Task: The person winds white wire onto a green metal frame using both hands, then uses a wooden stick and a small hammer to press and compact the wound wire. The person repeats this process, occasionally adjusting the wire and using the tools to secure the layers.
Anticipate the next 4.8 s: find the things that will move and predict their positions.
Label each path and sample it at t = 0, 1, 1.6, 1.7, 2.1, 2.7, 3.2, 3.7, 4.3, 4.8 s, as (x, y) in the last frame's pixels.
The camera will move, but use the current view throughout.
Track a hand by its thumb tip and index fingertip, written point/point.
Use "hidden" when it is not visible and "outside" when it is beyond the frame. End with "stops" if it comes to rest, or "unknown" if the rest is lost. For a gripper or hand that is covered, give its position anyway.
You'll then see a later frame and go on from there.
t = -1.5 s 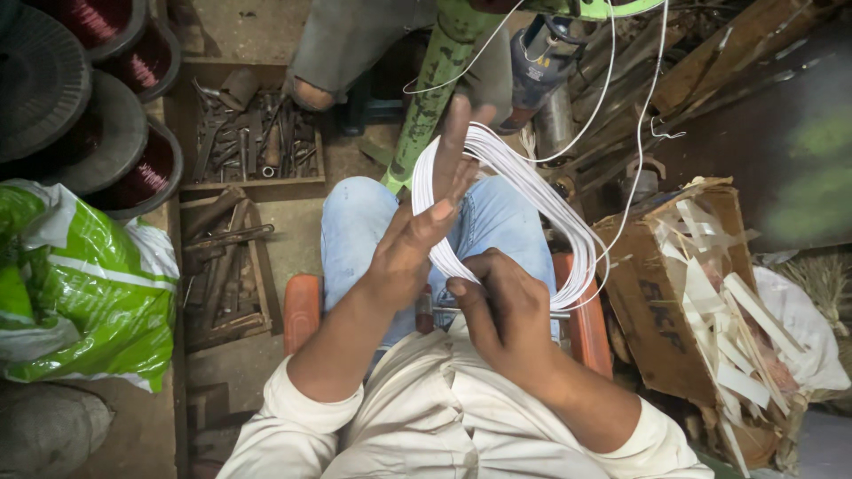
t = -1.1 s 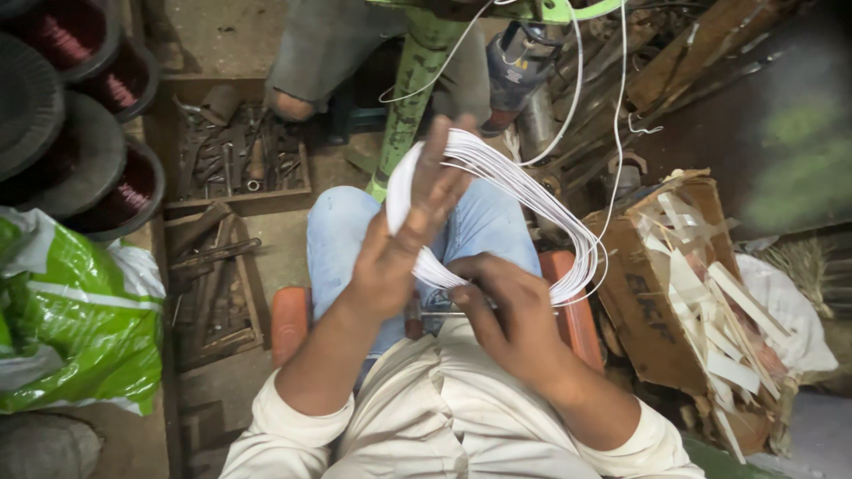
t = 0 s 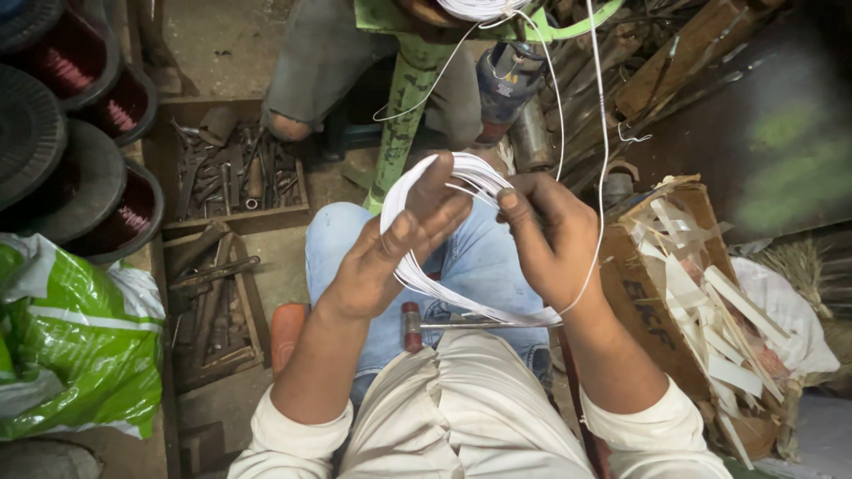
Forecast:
left hand: (398, 220)/(443, 160) (410, 239)/(457, 165) (413, 233)/(458, 173) (413, 232)/(458, 173) (396, 246)/(443, 168) (370, 219)/(418, 138) (371, 217)/(425, 141) (370, 216)/(427, 146) (369, 216)/(429, 149) (367, 218)/(428, 153)
right hand: (507, 194)/(505, 197) (496, 178)/(493, 170) (499, 179)/(506, 181) (509, 174)/(513, 185) (507, 188)/(516, 162) (511, 236)/(502, 193) (506, 242)/(498, 193) stops

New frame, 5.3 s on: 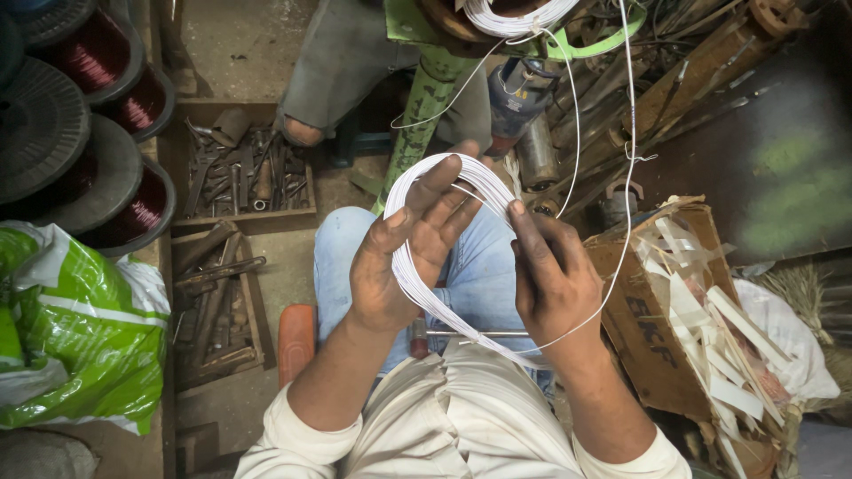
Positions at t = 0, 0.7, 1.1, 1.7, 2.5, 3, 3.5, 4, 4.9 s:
coil of white wire: (485, 182) (484, 182) (485, 182) (483, 180) (546, 125) (580, 55) (591, 2) outside (605, 222)
left hand: (397, 216)/(457, 162) (396, 218)/(458, 167) (400, 216)/(453, 152) (398, 214)/(452, 151) (458, 132)/(518, 78) (497, 48)/outside (502, 15)/(572, 11) (485, 150)/(509, 78) (482, 58)/(479, 14)
right hand: (518, 248)/(516, 203) (520, 249)/(516, 203) (518, 250)/(516, 205) (518, 251)/(514, 203) (563, 226)/(573, 163) (599, 168)/(604, 92) (672, 107)/(627, 12) (672, 99)/outside outside

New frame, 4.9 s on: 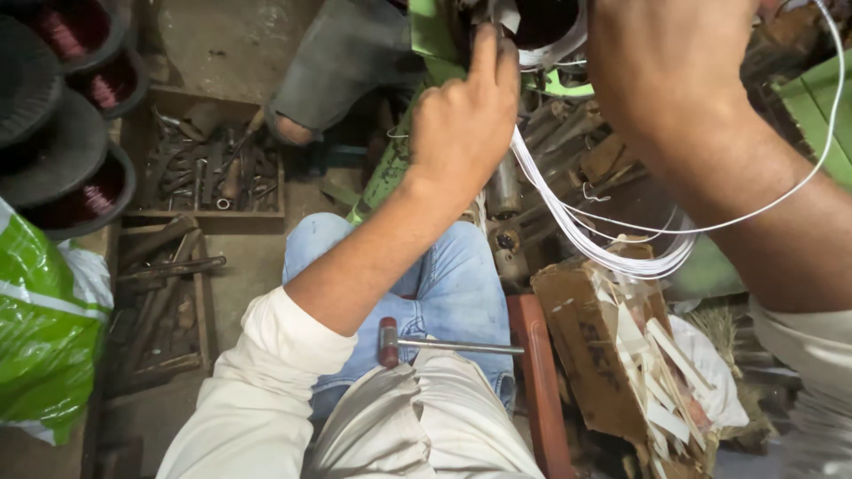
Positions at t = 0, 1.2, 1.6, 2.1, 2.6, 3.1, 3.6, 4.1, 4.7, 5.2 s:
coil of white wire: (586, 239) (584, 212) (658, 85) (654, 69) (617, 225) (599, 156) (604, 183) (583, 130) (618, 23) (526, 118)
left hand: (489, 82)/(492, 43) (486, 108)/(504, 70) (474, 87)/(498, 67) (484, 73)/(498, 60) (527, 128)/(514, 106) (513, 87)/(507, 62) (503, 105)/(506, 68) (487, 72)/(497, 37) (488, 93)/(511, 71) (490, 91)/(513, 77)
right hand: (619, 12)/(625, 18) (610, 35)/outside (516, 156)/(519, 127) (562, 221)/(571, 191) (634, 110)/(612, 46) (624, 47)/(629, 16) (626, 73)/outside (613, 12)/outside (526, 134)/(504, 105) (537, 145)/(565, 133)

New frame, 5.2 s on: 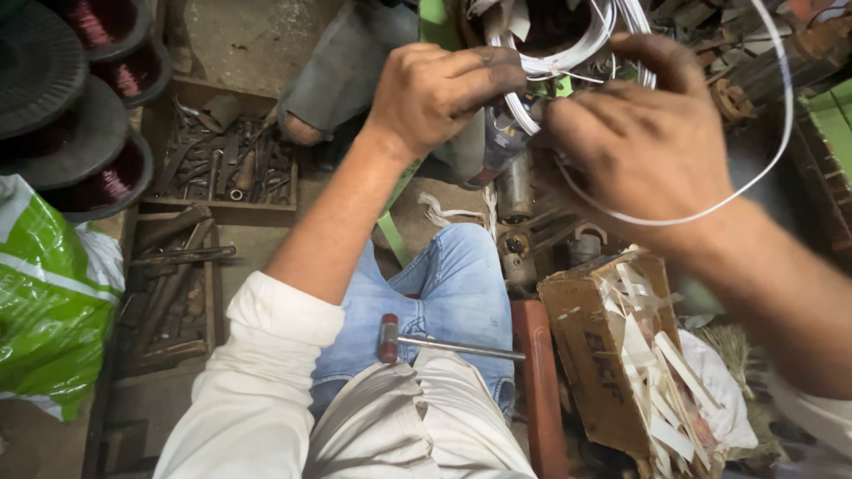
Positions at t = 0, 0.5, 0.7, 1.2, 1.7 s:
coil of white wire: (530, 120) (574, 142) (593, 138) (603, 135) (567, 59)
left hand: (496, 91)/(519, 78) (512, 125)/(541, 89) (544, 151)/(573, 120) (548, 147)/(571, 119) (519, 71)/(553, 37)
right hand: (539, 147)/(567, 136) (601, 144)/(619, 105) (618, 119)/(634, 97) (634, 156)/(617, 42) (631, 29)/(620, 1)

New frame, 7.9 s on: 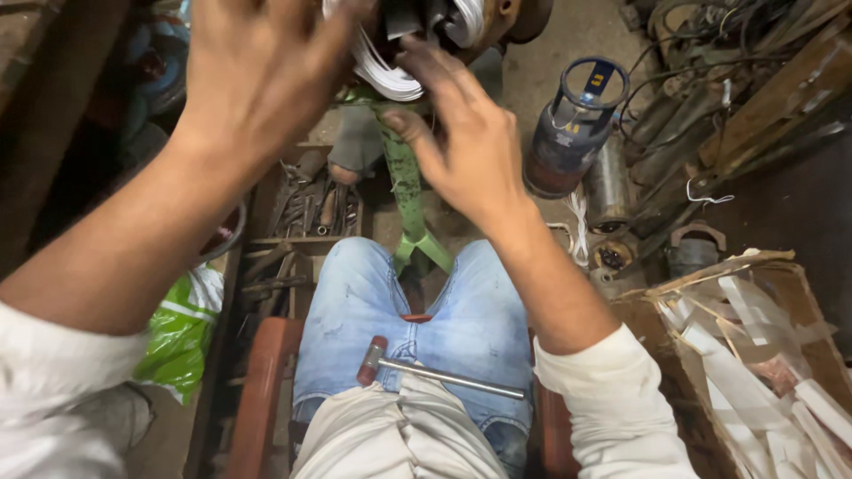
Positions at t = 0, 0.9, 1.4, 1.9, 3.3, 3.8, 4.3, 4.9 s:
coil of white wire: (386, 77) (406, 28) (375, 70) (440, 24) (306, 53) (328, 54) (339, 66) (330, 56)
motor stator on green metal frame: (439, 27) (441, 18) (415, 12) (399, 15) (334, 9) stops
left hand: (328, 30)/(333, 9) (350, 96)/(367, 49) (344, 108)/(337, 44) unknown
right hand: (409, 114)/(413, 69) (404, 92)/(414, 52) (394, 110)/(390, 68) (470, 82)/(474, 44) (312, 57)/(293, 22) (347, 66)/(307, 47) (352, 67)/(338, 47) (350, 72)/(304, 39)

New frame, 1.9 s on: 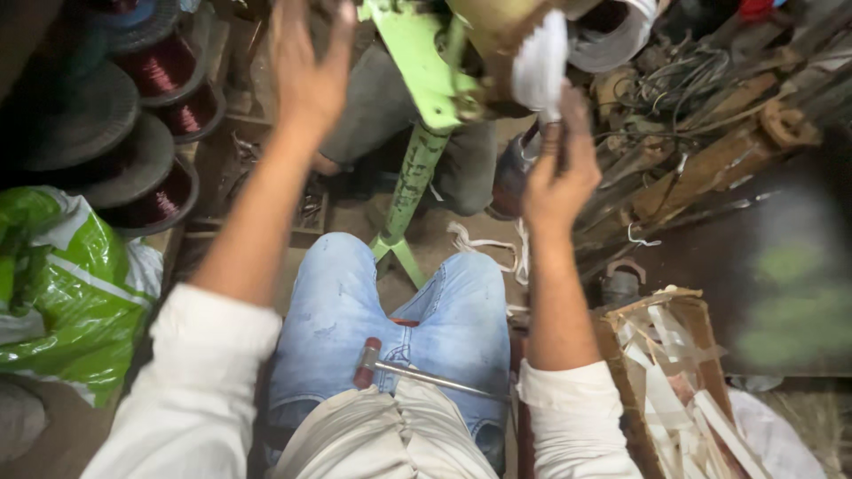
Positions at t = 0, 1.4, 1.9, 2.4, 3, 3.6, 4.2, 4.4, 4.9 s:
coil of white wire: (539, 67) (452, 67) (475, 75) (482, 88) (474, 77) (499, 95) (513, 99) (518, 103) (502, 98)
motor stator on green metal frame: (499, 47) (484, 35) stops
right hand: (552, 122)/(566, 92) (472, 76)/(459, 39) (505, 94)/(469, 67) (505, 95)/(507, 76) (512, 101)/(476, 61) (557, 96)/(520, 71) (565, 120)/(530, 81) (561, 99)/(537, 80) (506, 199)/(510, 175)

